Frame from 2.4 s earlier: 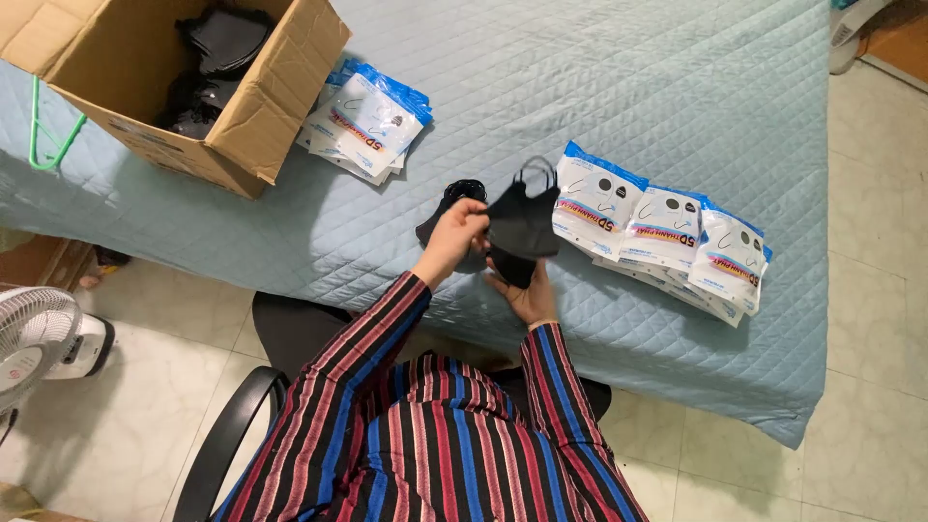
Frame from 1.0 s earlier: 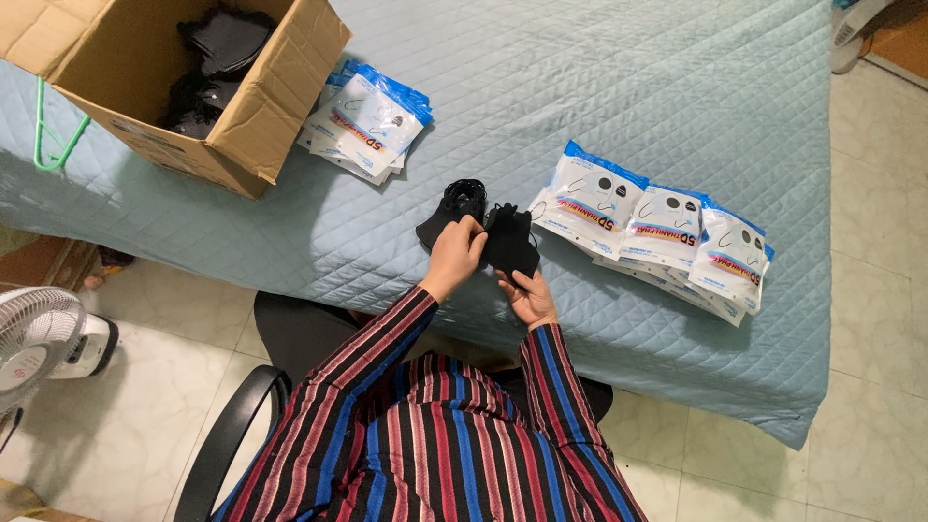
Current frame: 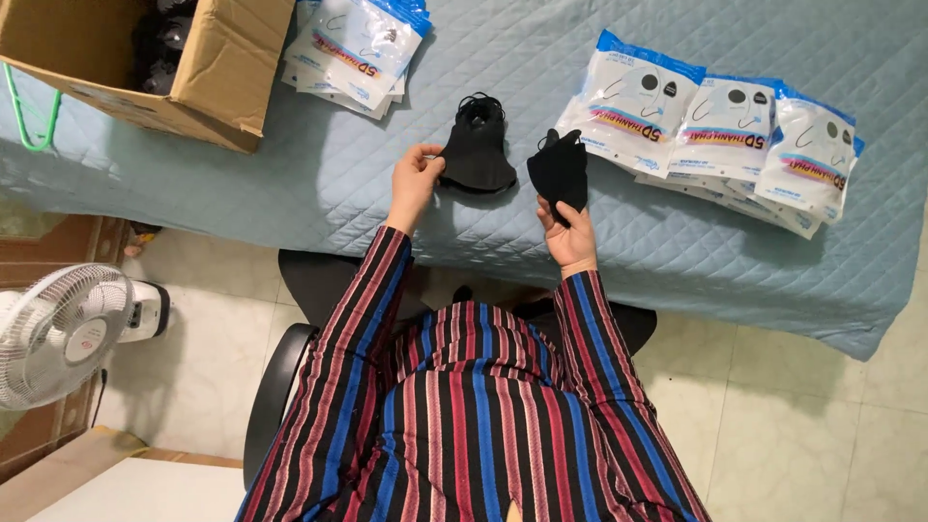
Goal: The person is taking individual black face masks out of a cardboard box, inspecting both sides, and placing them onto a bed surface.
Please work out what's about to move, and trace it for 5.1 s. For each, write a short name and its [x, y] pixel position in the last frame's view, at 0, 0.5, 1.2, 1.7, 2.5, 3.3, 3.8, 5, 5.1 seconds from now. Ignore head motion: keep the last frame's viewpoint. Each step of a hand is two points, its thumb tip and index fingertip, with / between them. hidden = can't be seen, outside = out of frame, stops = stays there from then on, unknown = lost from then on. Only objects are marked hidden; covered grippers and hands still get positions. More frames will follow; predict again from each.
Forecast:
stack of black face masks: [477, 151] [477, 151] [477, 151] [477, 151] [477, 151] [477, 151] [477, 151] [490, 162] [488, 167]
black face mask: [560, 173] [547, 173] [491, 201] [505, 199] [458, 128] [477, 164] [485, 168] hidden hidden
black face mask: hidden hidden hidden hidden [551, 193] [566, 191] [564, 201] [492, 176] [490, 179]
left hand: [441, 161]/[441, 151] [438, 157]/[432, 147] [457, 205]/[457, 181] [461, 209]/[466, 192] [424, 150]/[430, 127] [436, 174]/[440, 145] [456, 172]/[451, 144] [477, 173]/[454, 154] [478, 177]/[456, 162]
right hand: [557, 203]/[562, 185] [547, 203]/[551, 185] [498, 215]/[487, 206] [534, 207]/[513, 214] [561, 192]/[566, 181] [574, 190]/[577, 182] [581, 194]/[580, 191] [484, 185]/[513, 164] [481, 191]/[506, 168]

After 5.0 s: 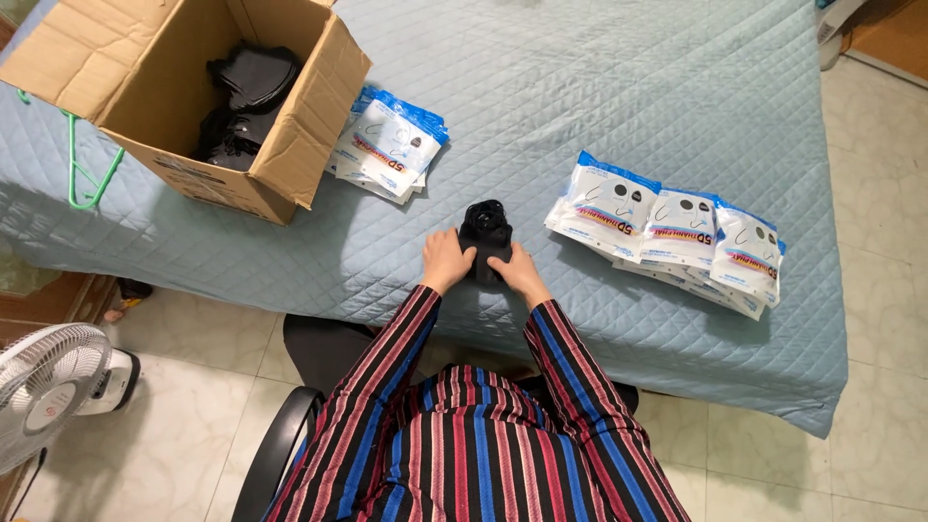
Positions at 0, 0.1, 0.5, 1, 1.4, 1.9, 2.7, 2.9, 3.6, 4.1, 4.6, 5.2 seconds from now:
stack of black face masks: [486, 242] [485, 245] [480, 257] [479, 260] [467, 287] [441, 277] [491, 251] [462, 259] [378, 236] [366, 230] [364, 228] [446, 278]
white and blue mask pouch: [389, 144] [389, 144] [389, 144] [389, 144] [389, 144] [389, 144] [389, 144] [389, 144] [389, 144] [391, 141] [427, 160] [467, 226]
left hand: [475, 250]/[455, 234] [476, 253]/[456, 241] [480, 258]/[470, 256] [514, 306]/[516, 259] [479, 298]/[466, 228] [451, 282]/[434, 250] [417, 242]/[408, 218] [470, 269]/[429, 219] [385, 244]/[377, 225] [372, 238]/[359, 215] [374, 238]/[362, 213] [450, 288]/[451, 252]
right hand: [481, 260]/[505, 245] [480, 264]/[499, 248] [487, 262]/[490, 258] [488, 266]/[488, 260] [464, 286]/[461, 269] [438, 264]/[443, 226] [492, 246]/[498, 238] [465, 257]/[469, 250] [408, 209]/[416, 185] [380, 191]/[385, 172] [445, 190]/[444, 189] [474, 260]/[475, 253]

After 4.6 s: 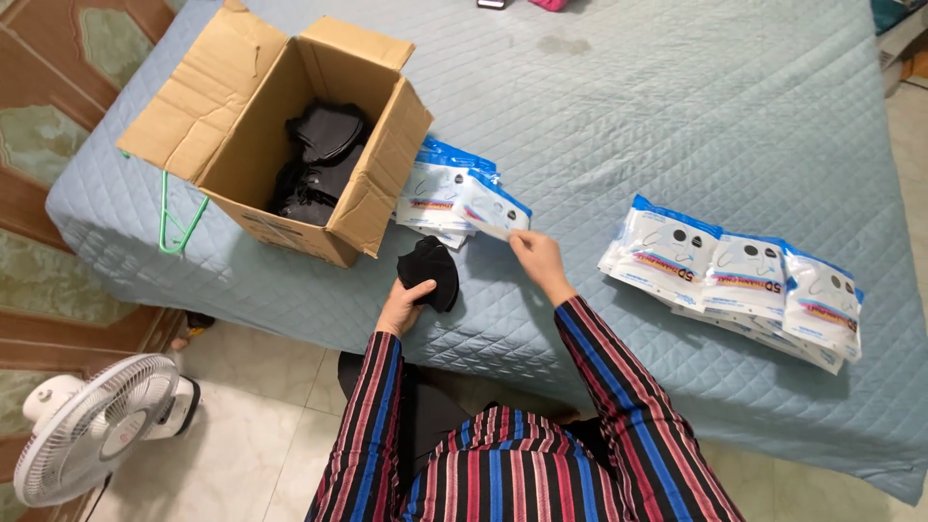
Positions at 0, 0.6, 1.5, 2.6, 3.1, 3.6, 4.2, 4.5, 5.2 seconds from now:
stack of black face masks: [429, 273] [515, 327] [516, 337] [516, 332] [517, 334] [531, 337] [534, 338] hidden hidden
white and blue mask pouch: [492, 207] [530, 272] [553, 289] [569, 302] [569, 302] [572, 299] [555, 296] [543, 293] [528, 290]
left hand: [439, 283]/[427, 257] [520, 338]/[520, 301] [519, 341]/[513, 298] [533, 315]/[514, 304] [526, 309]/[513, 301] [552, 305]/[529, 297] [538, 321]/[541, 312] [535, 322]/[533, 301] [528, 314]/[527, 303]
right hand: [510, 237]/[507, 235] [536, 306]/[537, 298] [548, 308]/[552, 312] [532, 316]/[540, 321] [530, 303]/[534, 307] [538, 305]/[543, 312] [538, 306]/[542, 311] [524, 314]/[530, 318] [556, 322]/[542, 329]

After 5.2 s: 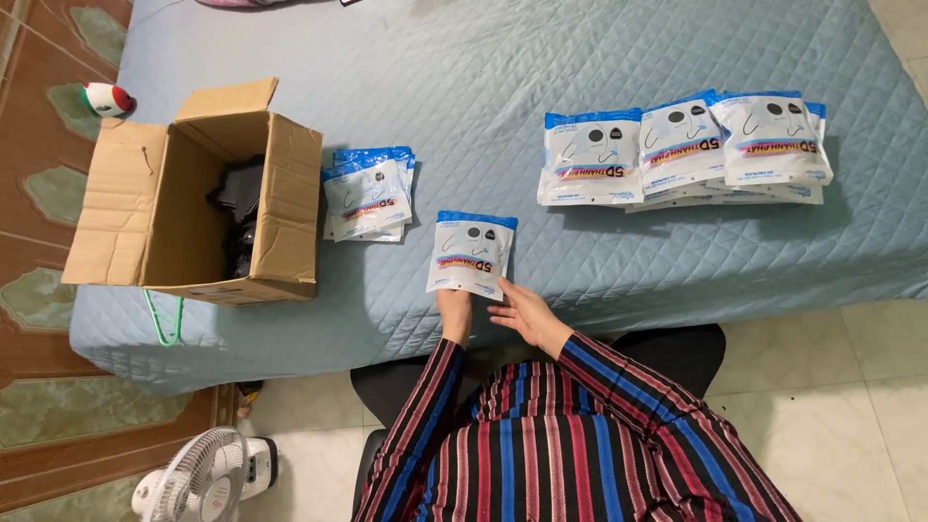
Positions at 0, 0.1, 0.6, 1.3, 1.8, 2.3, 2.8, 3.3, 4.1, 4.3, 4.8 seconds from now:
white and blue mask pouch: [471, 254] [476, 251] [489, 248] [491, 254] [628, 164] [657, 158] [643, 154] stops
bundle of black face masks: [242, 188] [242, 188] [242, 188] [242, 188] [242, 188] [242, 188] [242, 188] [242, 188] [252, 183] [256, 190] [246, 164]
left hand: [479, 276]/[477, 266] [486, 275]/[487, 268] [446, 298]/[449, 291] [441, 270]/[446, 268] [464, 278]/[449, 262] [464, 277]/[448, 259] [473, 301]/[460, 273] [246, 260]/[246, 243] [273, 177]/[275, 182] [282, 179]/[264, 165] [248, 168]/[255, 170]
right hand: [498, 274]/[501, 284] [491, 267]/[494, 279] [509, 262]/[515, 266] [511, 262]/[509, 269] [654, 179]/[644, 184] [688, 193]/[678, 193] [475, 267]/[477, 242] [453, 263]/[455, 230] stops

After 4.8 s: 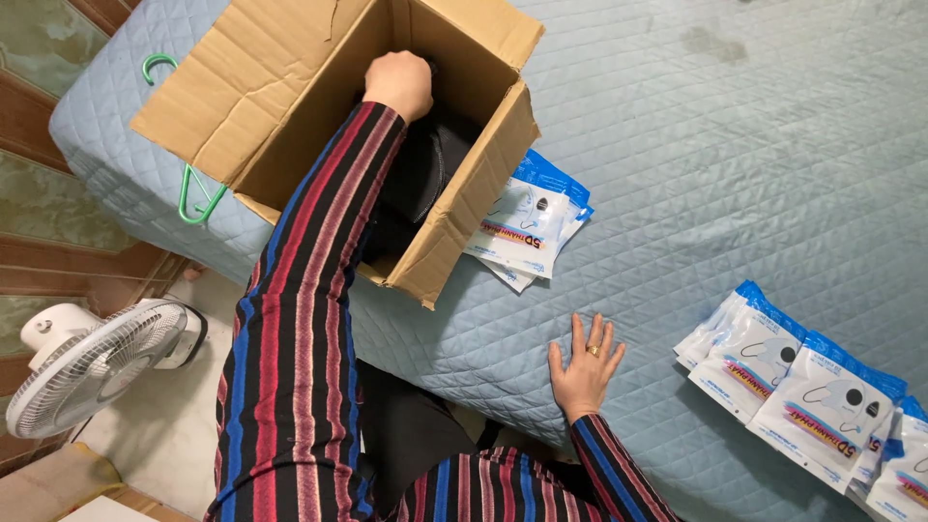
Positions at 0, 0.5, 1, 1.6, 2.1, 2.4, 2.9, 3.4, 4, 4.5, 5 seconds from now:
bundle of black face masks: [410, 80] [405, 91] [487, 419] [526, 467] [523, 462] [543, 396] [622, 447] [620, 420] [637, 407] [631, 406] [624, 400]
left hand: [413, 91]/[413, 93] [378, 69]/[374, 72] [490, 423]/[493, 381] [532, 469]/[524, 413] [527, 484]/[514, 418] [536, 412]/[546, 364] [599, 469]/[644, 482] [579, 452]/[626, 457] [580, 418]/[587, 388] [604, 422]/[607, 390] [603, 427]/[604, 392]
right hand: [554, 345]/[576, 317] [549, 341]/[573, 312] [575, 369]/[582, 326] [541, 486]/[531, 450] [558, 487]/[551, 453] [616, 452]/[586, 440] [655, 432]/[600, 420] [626, 408]/[606, 393] [672, 400]/[646, 377] [654, 395]/[629, 374] [644, 389]/[621, 371]

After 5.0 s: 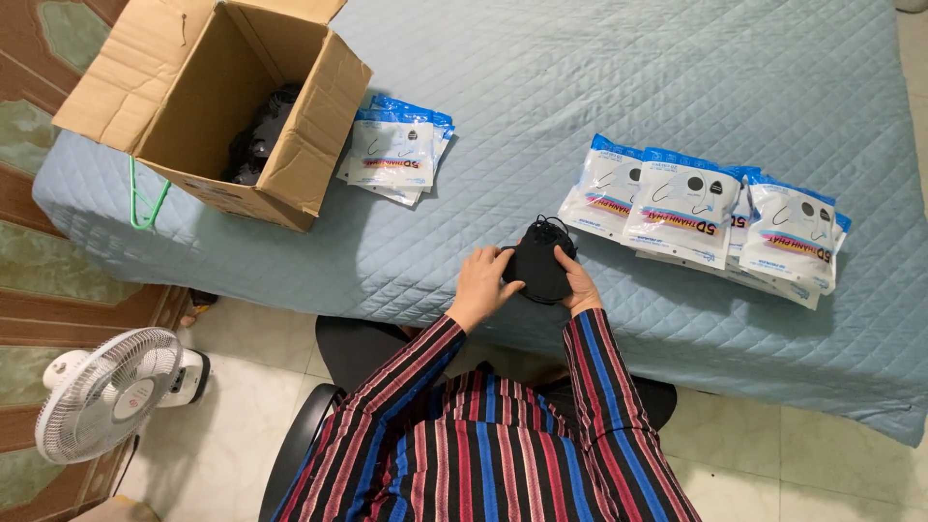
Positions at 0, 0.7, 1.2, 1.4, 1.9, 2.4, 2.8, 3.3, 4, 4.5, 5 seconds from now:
black face mask: hidden [535, 269] [523, 255] [497, 232] [468, 241] stops
black face mask: hidden hidden hidden hidden hidden hidden hidden hidden [534, 266] [527, 257] [472, 212]
left hand: [520, 283]/[510, 253] [516, 281]/[510, 259] [498, 260]/[497, 252] [474, 239]/[473, 223] [443, 255]/[443, 237] [460, 252]/[445, 227] [492, 265]/[484, 230] [482, 252]/[477, 226] [510, 272]/[502, 248] [496, 260]/[493, 254] [444, 224]/[444, 210]
right hand: [554, 249]/[538, 246] [550, 252]/[536, 249] [548, 254]/[538, 248] [547, 260]/[541, 248] [551, 257]/[545, 244] [546, 255]/[539, 241] [547, 257]/[539, 244] [543, 270]/[542, 248] stops

